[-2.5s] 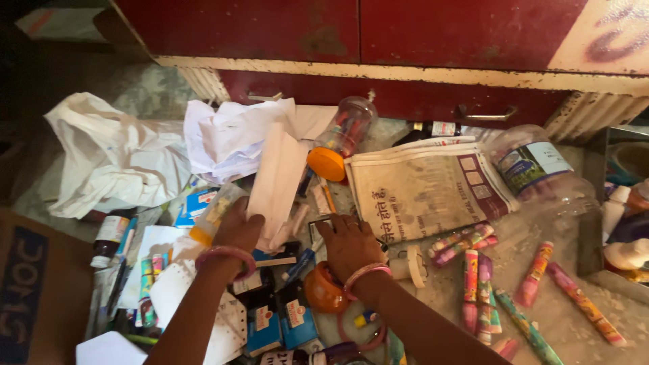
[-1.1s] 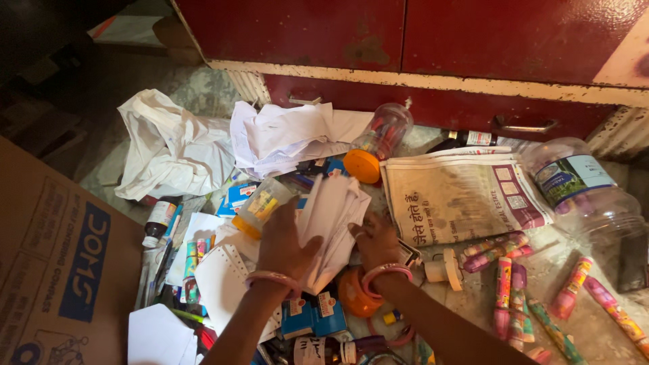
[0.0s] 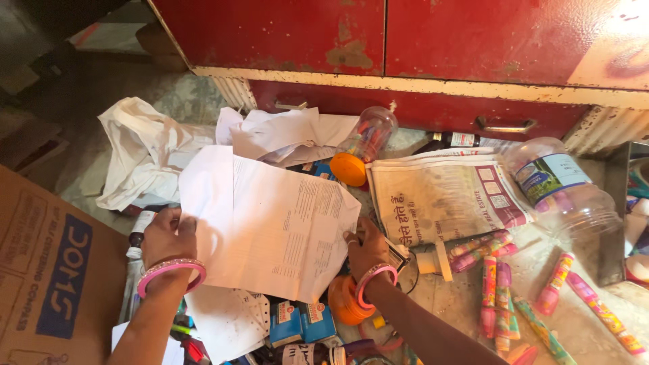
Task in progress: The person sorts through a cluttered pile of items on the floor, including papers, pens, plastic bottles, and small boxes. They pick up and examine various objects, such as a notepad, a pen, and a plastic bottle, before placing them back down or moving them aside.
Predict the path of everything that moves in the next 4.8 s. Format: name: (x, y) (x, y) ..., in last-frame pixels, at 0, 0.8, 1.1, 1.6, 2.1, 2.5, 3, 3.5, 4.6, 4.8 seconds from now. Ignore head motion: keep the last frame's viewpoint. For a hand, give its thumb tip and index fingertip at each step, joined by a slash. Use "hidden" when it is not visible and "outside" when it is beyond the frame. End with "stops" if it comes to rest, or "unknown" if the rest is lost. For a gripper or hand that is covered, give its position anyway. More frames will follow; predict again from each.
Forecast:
folded printed paper sheets: (272, 225) (288, 232) (292, 230) (304, 233) (302, 207) (303, 216) (298, 234) (289, 235) (273, 243) (271, 245)
left hand: (189, 218)/(185, 215) (208, 227)/(204, 219) (217, 214)/(214, 207) (256, 216)/(256, 206) (308, 234)/(310, 224) (317, 250)/(293, 220) (259, 222)/(258, 221) (246, 222)/(245, 218) (227, 211)/(217, 200) (244, 228)/(230, 198)
right hand: (348, 237)/(352, 223) (351, 235)/(354, 225) (350, 236)/(352, 226) (349, 231)/(357, 218) (324, 214)/(314, 212) (324, 218)/(316, 213) (340, 221)/(330, 221) (318, 243)/(338, 219) (298, 211)/(302, 198) (286, 212)/(289, 199)

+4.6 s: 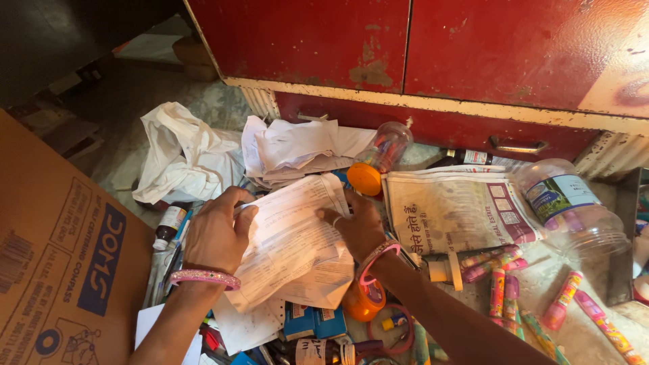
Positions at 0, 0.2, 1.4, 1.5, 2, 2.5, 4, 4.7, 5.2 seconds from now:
folded printed paper sheets: (294, 241) (293, 244) (284, 262) (283, 256) (285, 241) (288, 245) (298, 227) (334, 202) (327, 218)
left hand: (255, 208)/(247, 198) (269, 225)/(258, 197) (220, 217)/(204, 207) (214, 218)/(195, 208) (218, 224)/(190, 213) (225, 230)/(203, 224) (278, 224)/(268, 205) (352, 257)/(338, 217) (312, 229)/(297, 207)
right hand: (319, 213)/(322, 202) (309, 213)/(311, 202) (324, 230)/(333, 220) (330, 235)/(336, 220) (357, 199)/(359, 199) (357, 226)/(361, 228) (318, 211)/(316, 186) (347, 202)/(343, 207) (346, 209)/(349, 215)

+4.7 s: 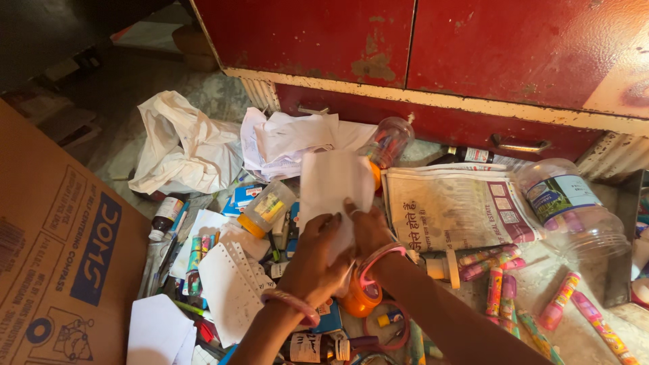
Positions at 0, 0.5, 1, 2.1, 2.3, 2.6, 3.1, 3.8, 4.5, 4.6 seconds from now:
folded printed paper sheets: (335, 198) (326, 214) (327, 225) (319, 203) stops
crumpled white paper sheets: (289, 141) (289, 141) (289, 141) (288, 104) (290, 150) (296, 156) (290, 166) (273, 158) (266, 158) (266, 158)
left hand: (351, 254)/(338, 213) (311, 225)/(297, 202) (280, 194)/(268, 174) (244, 127)/(247, 110) (280, 176)/(284, 164) (274, 150)/(254, 134) (265, 170)/(236, 169) (249, 150)/(196, 145) (395, 196)/(393, 165) (394, 188)/(381, 171)
right hand: (347, 198)/(343, 202) (346, 205)/(348, 211) (292, 245)/(298, 202) (298, 241)/(304, 207) (298, 249)/(303, 214) (292, 243)/(299, 197) (288, 241)/(296, 192) (305, 208)/(307, 181) (398, 182)/(411, 180) (400, 186)/(405, 192)

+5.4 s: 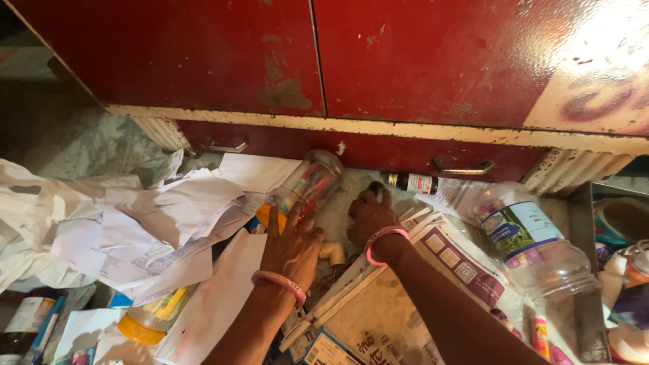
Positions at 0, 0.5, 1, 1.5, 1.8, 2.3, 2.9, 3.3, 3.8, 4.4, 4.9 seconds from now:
folded Hindi newspaper: (401, 299) (401, 299) (401, 299) (401, 299) (401, 299) (409, 309) (414, 304) (406, 306) (406, 310) (418, 302) (418, 302)
small dark glass bottle: (372, 195) (328, 249) (328, 249) (328, 249) (328, 249) (328, 249) (328, 249) (328, 249) (328, 249) hidden hidden
brown medicine bottle with white label: (416, 182) (411, 182) (349, 194) (279, 227) (300, 277) (296, 277) (292, 278) (292, 278) (292, 278) hidden hidden
clear plastic jar with blue-green label: (528, 241) (528, 241) (528, 241) (528, 241) (528, 241) (528, 241) (481, 229) (458, 226) (446, 237) (309, 277) (287, 271)
bunch of colourful tubes: (525, 259) (525, 259) (525, 259) (525, 259) (525, 259) (525, 259) hidden hidden hidden (296, 306) hidden
left hand: (306, 250)/(314, 234) (304, 252)/(314, 232) (318, 238)/(321, 225) (294, 234)/(281, 222) (281, 248)/(288, 249) (346, 261)/(350, 244) (371, 272)/(367, 249) (359, 282)/(357, 260) (362, 294)/(356, 270) (233, 346)/(238, 325) (300, 317)/(282, 285)
right hand: (352, 228)/(352, 214) (399, 204)/(409, 167) (351, 208)/(349, 182) (289, 261)/(288, 217) (311, 262)/(298, 231) (378, 258)/(365, 242) (436, 233)/(453, 176) (424, 247)/(449, 194) (416, 255)/(456, 191) (314, 260)/(301, 250) (271, 280)/(335, 246)

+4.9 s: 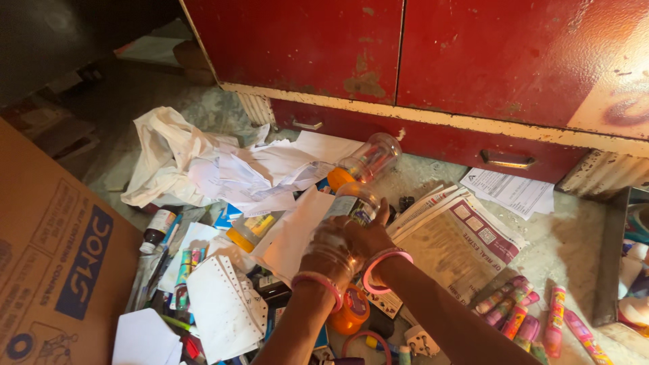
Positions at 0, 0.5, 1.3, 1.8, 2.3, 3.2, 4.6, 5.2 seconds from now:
clear plastic jar with blue-green label: (345, 225) (347, 223) (372, 199) (357, 197) (316, 208) (361, 190) (442, 179) (446, 181)
single pink and yellow tube: hidden hidden hidden (342, 222) (342, 233) (343, 253) (335, 264) (335, 264)
left hand: (360, 249)/(347, 225) (344, 261)/(352, 241) (294, 269)/(298, 263) (290, 255)/(297, 243) (327, 243)/(326, 226) (318, 278)/(325, 259) (355, 208)/(339, 188) (357, 183)/(328, 177)
right hand: (340, 220)/(388, 208) (341, 217)/(385, 213) (366, 197)/(427, 186) (369, 187)/(378, 186) (333, 212)/(349, 180) (374, 180)/(392, 176) (465, 169)/(440, 165) (461, 174)/(457, 188)

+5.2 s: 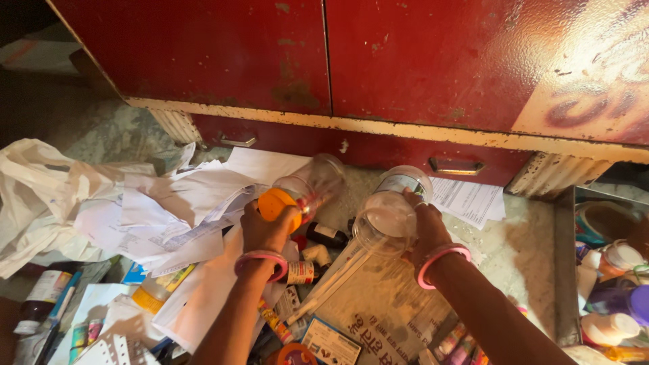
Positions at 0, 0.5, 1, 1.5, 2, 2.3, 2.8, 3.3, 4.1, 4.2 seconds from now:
clear plastic jar with blue-green label: (393, 208) (393, 216) (390, 250) (375, 304) (375, 304) (375, 304) (375, 304) (375, 304) (496, 256) (497, 256)
clear unlabelled plastic jar: (310, 186) (260, 255) (230, 319) (218, 342) (185, 284) (271, 223) (334, 217) (279, 302) (344, 312) (353, 311)
orange jar lid: (279, 208) (195, 271) (157, 310) (155, 308) (133, 322) (109, 329) (171, 307) (201, 278) (296, 271) (302, 267)
bunch of red and blue pens: (309, 196) (262, 264) (234, 319) (218, 343) outside outside stops
left hand: (297, 210)/(265, 202) (195, 260)/(211, 245) (176, 293)/(190, 255) (176, 269)/(183, 254) (122, 276)/(160, 296) (92, 282)/(140, 300) (183, 291)/(195, 269) (217, 236)/(225, 211) (335, 274)/(302, 211) (342, 271)/(303, 203)
right hand: (411, 192)/(408, 204) (381, 207)/(425, 201) (359, 218)/(380, 199) (290, 263)/(286, 239) (225, 235)/(248, 125) (304, 177)/(347, 119) (398, 186)/(386, 188) (346, 235)/(327, 242) (440, 261)/(484, 202) (432, 263)/(475, 201)

